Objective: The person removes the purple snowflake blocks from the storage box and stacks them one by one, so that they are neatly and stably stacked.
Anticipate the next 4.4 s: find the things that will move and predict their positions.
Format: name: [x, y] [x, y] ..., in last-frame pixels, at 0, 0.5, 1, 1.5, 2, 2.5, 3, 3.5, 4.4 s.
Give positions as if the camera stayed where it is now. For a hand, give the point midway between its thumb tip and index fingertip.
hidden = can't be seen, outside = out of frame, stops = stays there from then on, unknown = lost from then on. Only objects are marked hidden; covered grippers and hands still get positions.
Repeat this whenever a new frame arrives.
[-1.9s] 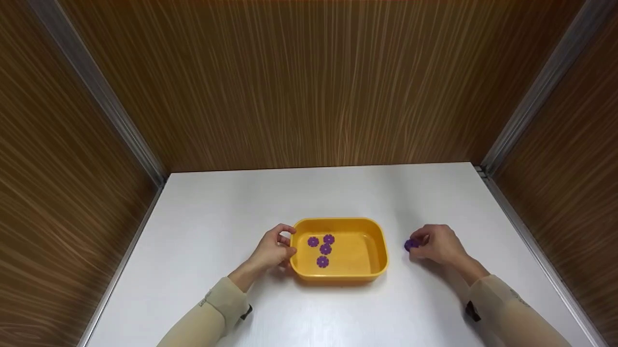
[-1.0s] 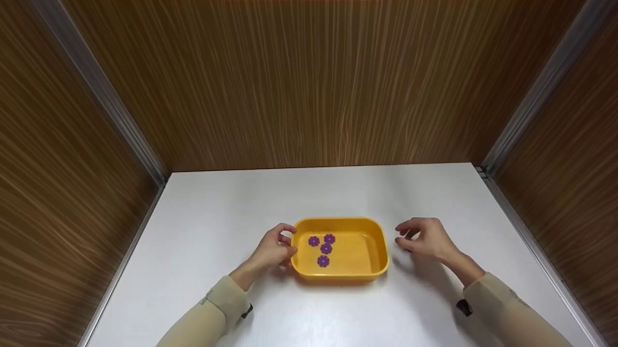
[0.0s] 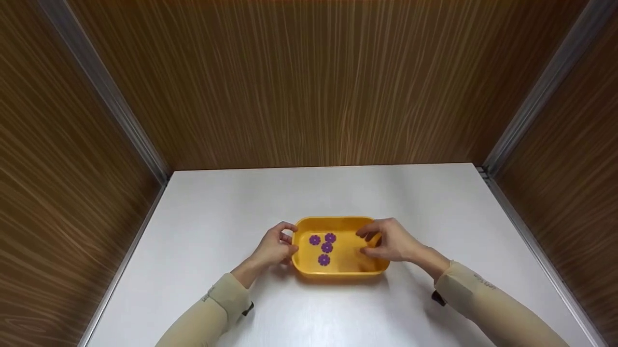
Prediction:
purple snowflake block: [323, 259] [323, 259] [323, 259] [323, 259] [323, 264] [324, 264] [327, 260] [332, 251] [359, 241]
right hand: [363, 242] [345, 250] [334, 257] [328, 258] [325, 261] [325, 263] [330, 260] [336, 252] [365, 242]

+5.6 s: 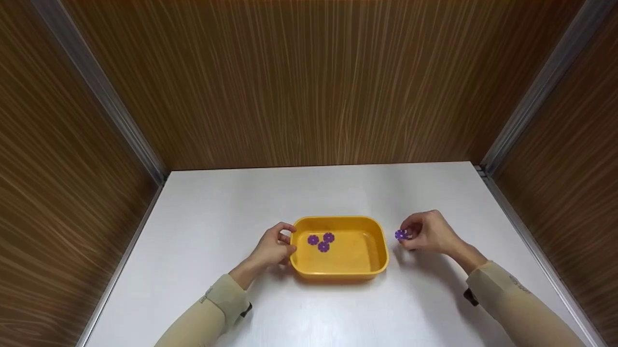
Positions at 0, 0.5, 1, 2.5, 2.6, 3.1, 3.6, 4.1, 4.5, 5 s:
purple snowflake block: [401, 234] [411, 238] [410, 242] stops
right hand: [406, 235] [415, 238] [414, 241] [416, 230] [412, 229] [388, 229] [365, 232] [351, 236] [343, 239] [337, 241]

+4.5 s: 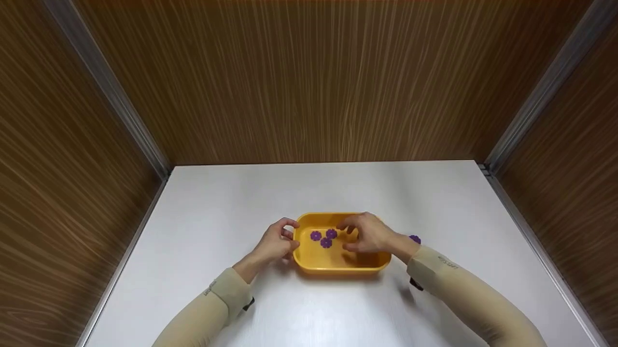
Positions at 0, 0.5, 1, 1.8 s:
purple snowflake block: [331, 233] [331, 233] [334, 238] [336, 245]

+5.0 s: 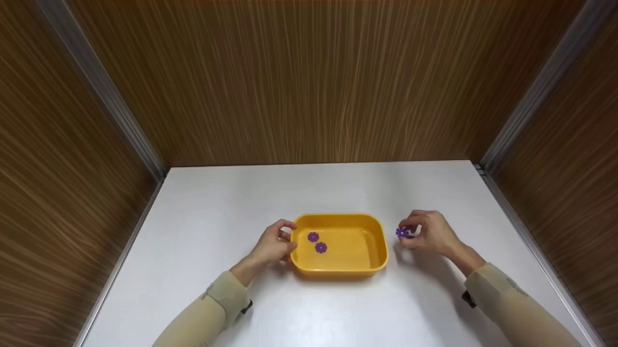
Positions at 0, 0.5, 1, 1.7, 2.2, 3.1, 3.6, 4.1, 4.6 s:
right hand: [404, 231] [414, 234] [414, 239] [412, 238] [404, 229] [378, 227] [358, 231] [342, 237] [330, 242]

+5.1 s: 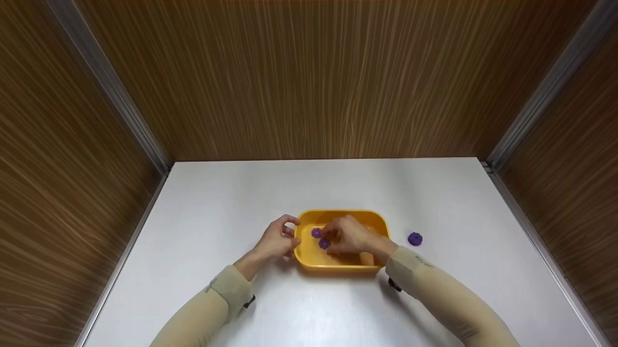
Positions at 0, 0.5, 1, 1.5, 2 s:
purple snowflake block: [324, 243] [324, 245] [326, 246] [328, 243] [338, 235]
right hand: [328, 241] [327, 243] [329, 246] [331, 243] [341, 237]

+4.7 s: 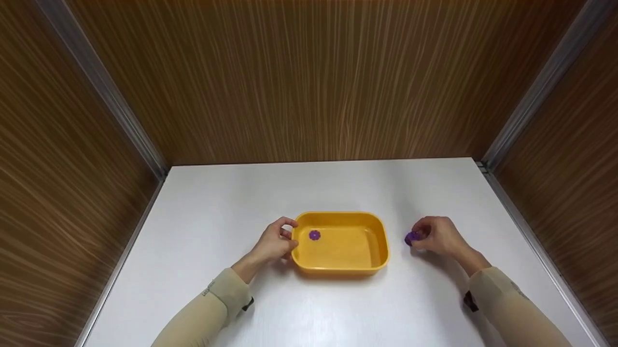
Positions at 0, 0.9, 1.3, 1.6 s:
right hand: [417, 236] [414, 227] [394, 226] [379, 225]

